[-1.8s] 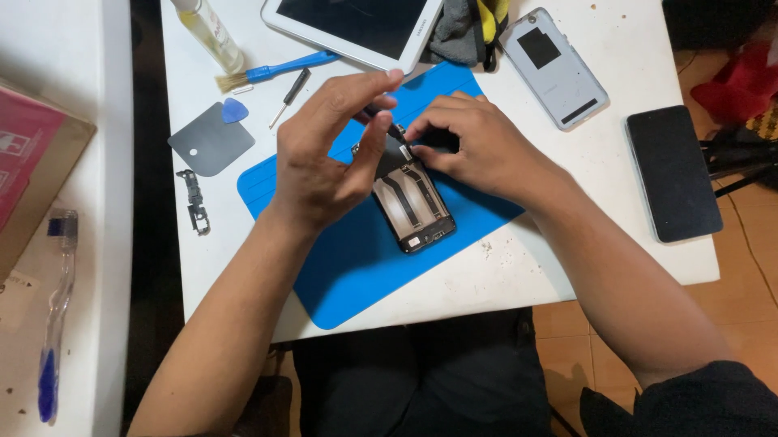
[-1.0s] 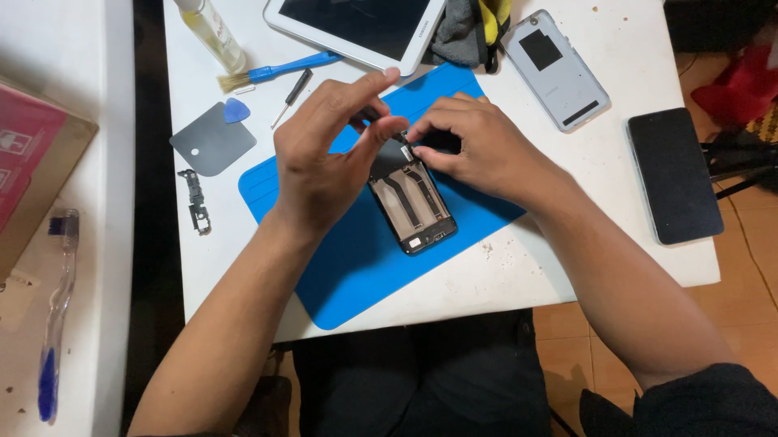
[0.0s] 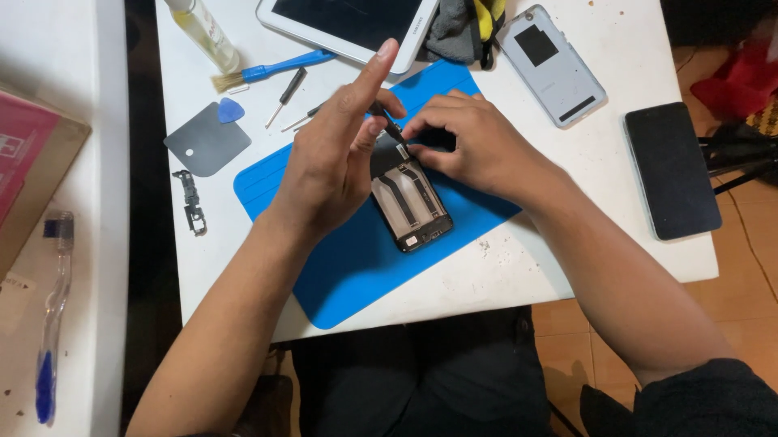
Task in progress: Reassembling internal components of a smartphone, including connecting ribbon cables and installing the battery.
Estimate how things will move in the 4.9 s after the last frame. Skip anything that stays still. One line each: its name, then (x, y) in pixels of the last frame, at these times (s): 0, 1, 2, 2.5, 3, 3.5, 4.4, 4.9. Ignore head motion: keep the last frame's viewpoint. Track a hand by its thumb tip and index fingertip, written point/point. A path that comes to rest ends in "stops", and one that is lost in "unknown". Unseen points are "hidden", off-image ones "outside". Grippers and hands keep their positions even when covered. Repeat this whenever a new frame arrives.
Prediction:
black precision screwdriver: (384, 119) (346, 107) (339, 106) (336, 108) (338, 106) (341, 111) (343, 107) (347, 118)
left hand: (380, 117)/(383, 59) (367, 97)/(331, 89) (360, 91)/(324, 88) (345, 85)/(314, 86) (350, 84)/(319, 75) (346, 89)/(322, 76) (367, 101)/(312, 28) (367, 113)/(332, 32)
right hand: (412, 156)/(404, 142) (413, 151)/(408, 141) (412, 151)/(409, 143) (410, 153)/(408, 149) (409, 156)/(406, 149) (406, 157)/(403, 155) (407, 169)/(403, 154) (403, 177)/(398, 157)

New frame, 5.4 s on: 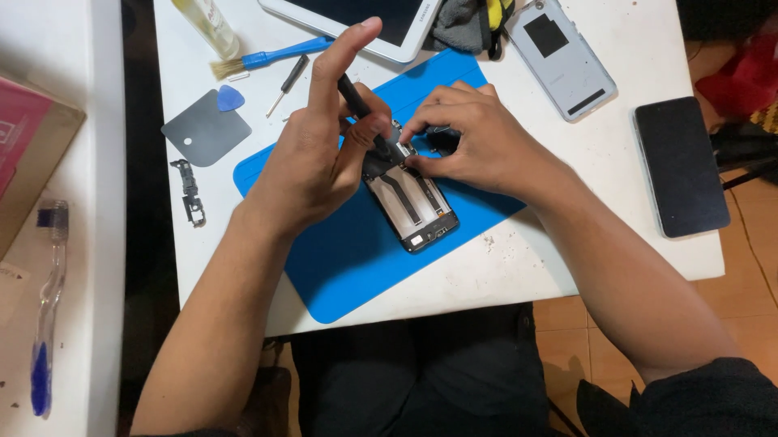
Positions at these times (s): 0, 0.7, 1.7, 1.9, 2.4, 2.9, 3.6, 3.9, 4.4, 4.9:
black precision screwdriver: (363, 114) (359, 111) (358, 108) (363, 110) (392, 111) (407, 104) (407, 115) (420, 111) (400, 111) (398, 112)
left hand: (383, 119)/(368, 28) (372, 111)/(362, 30) (373, 110)/(362, 31) (382, 116)/(370, 36) (408, 131)/(425, 109) (427, 137)/(410, 123) (414, 140)/(421, 101) (417, 147)/(422, 143) (387, 141)/(375, 135) (402, 144)/(382, 139)
right hand: (407, 166)/(402, 146) (412, 156)/(409, 137) (411, 157)/(406, 136) (409, 154)/(406, 134) (421, 109)/(419, 104) (398, 100)/(402, 72) (392, 125)/(411, 96) (389, 123)/(380, 63) (382, 134)/(392, 104) (378, 135)/(379, 110)

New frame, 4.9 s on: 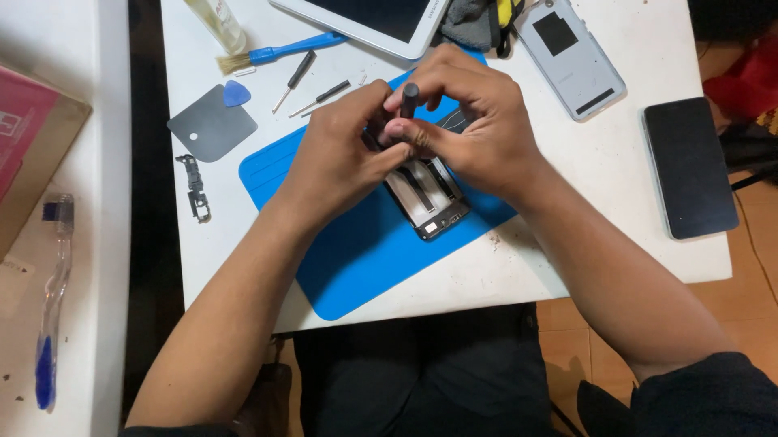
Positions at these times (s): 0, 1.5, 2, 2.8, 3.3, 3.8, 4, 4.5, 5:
black precision screwdriver: (407, 107) (365, 85) (354, 77) (366, 100) (372, 105) (402, 106) (406, 96) (388, 122) (351, 109)
left hand: (410, 139)/(391, 134) (398, 105)/(370, 81) (386, 102)/(369, 80) (384, 132)/(395, 104) (390, 137)/(400, 122) (404, 150)/(406, 128) (402, 138)/(409, 125) (373, 137)/(393, 67) (394, 114)/(369, 78)
right hand: (388, 129)/(389, 104) (419, 161)/(414, 143) (408, 163)/(381, 104) (403, 160)/(388, 114) (406, 159)/(390, 123) (383, 121)/(389, 96) (394, 109)/(384, 85) (381, 141)/(359, 131) (413, 93)/(394, 94)

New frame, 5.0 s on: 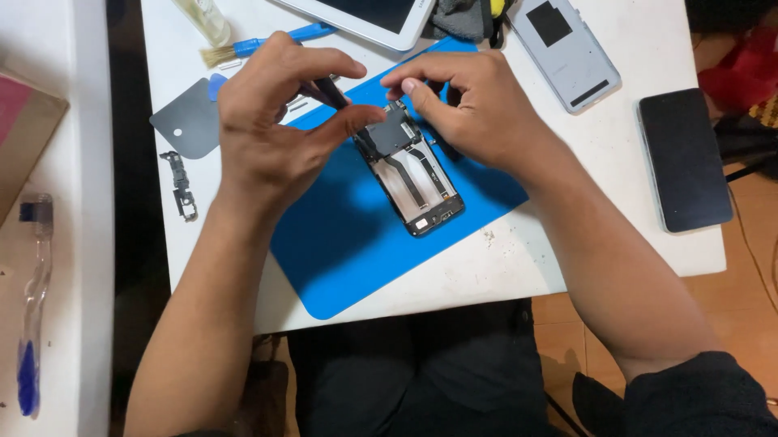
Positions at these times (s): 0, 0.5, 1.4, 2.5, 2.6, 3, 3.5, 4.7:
opened smartphone with exposed internals: (408, 170) (409, 173) (407, 172) (396, 181) (391, 182) stops
black precision screwdriver: (340, 103) (337, 96) (292, 70) (344, 93) (344, 93) (304, 70) (317, 66) (331, 69)
left hand: (385, 109)/(358, 71) (356, 81)/(348, 21) (316, 51)/outside (383, 167)/(369, 117) (379, 167)/(367, 118) (317, 71)/outside (334, 62)/(277, 0) (348, 68)/(283, 2)
right hand: (404, 86)/(385, 88) (403, 155)/(384, 113) (415, 147)/(387, 88) (405, 157)/(395, 116) (405, 164)/(388, 111) (402, 168)/(388, 112) (422, 173)/(409, 114) (410, 171)/(399, 119)

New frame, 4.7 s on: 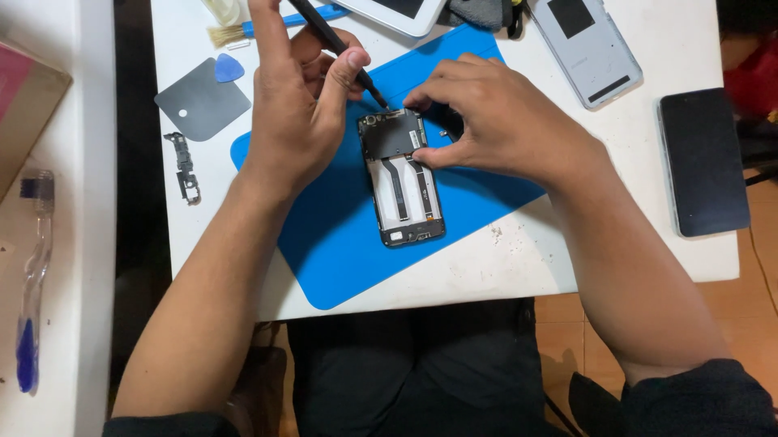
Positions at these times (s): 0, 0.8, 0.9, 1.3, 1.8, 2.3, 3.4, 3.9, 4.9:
opened smartphone with exposed internals: (401, 177) (402, 176) (403, 176) (401, 176) (401, 177) (401, 180) (396, 167) (388, 159) (388, 156)
black precision screwdriver: (342, 51) (349, 53) (348, 53) (322, 58) (316, 63) (319, 65) (321, 67) (334, 73) (342, 69)
left hand: (360, 51)/outside (375, 60)/(321, 1) (375, 60)/(321, 2) (331, 41)/(297, 7) (325, 49)/(292, 12) (324, 48)/(297, 11) (329, 52)/(307, 23) (343, 60)/(315, 29) (347, 62)/(329, 34)
right hand: (419, 161)/(410, 107) (418, 159)/(413, 105) (418, 160)/(412, 108) (403, 164)/(393, 95) (396, 163)/(392, 108) (385, 166)/(375, 107) (380, 149)/(386, 96) (382, 132)/(394, 87) (405, 143)/(389, 81)

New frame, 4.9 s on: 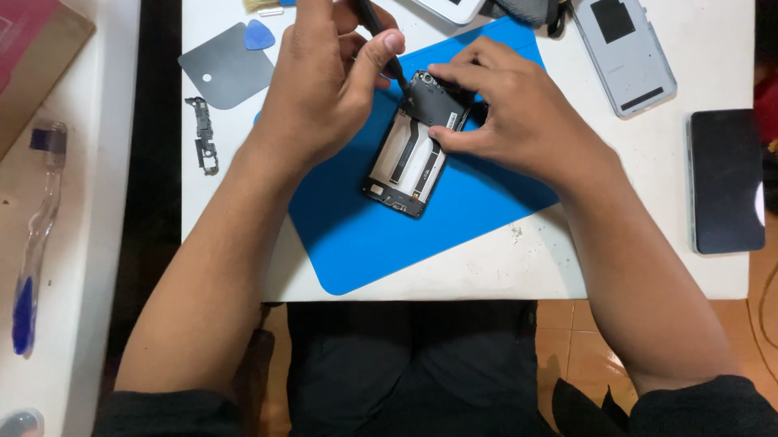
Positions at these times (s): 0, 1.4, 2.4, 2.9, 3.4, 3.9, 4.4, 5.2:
black precision screwdriver: (384, 49) (426, 49) (422, 38) (420, 42) (400, 55) (395, 46) (363, 48) (323, 50)
left hand: (396, 41)/(382, 9) (446, 72)/(453, 5) (431, 38)/(454, 1) (444, 47)/outside (449, 62)/outside (432, 39)/outside (397, 137)/(393, 85) outside
right hand: (435, 133)/(428, 67) (433, 132)/(431, 83) (436, 136)/(429, 71) (434, 134)/(431, 75) (431, 134)/(432, 74) (430, 135)/(422, 65) (412, 123)/(427, 68) (392, 145)/(401, 88)

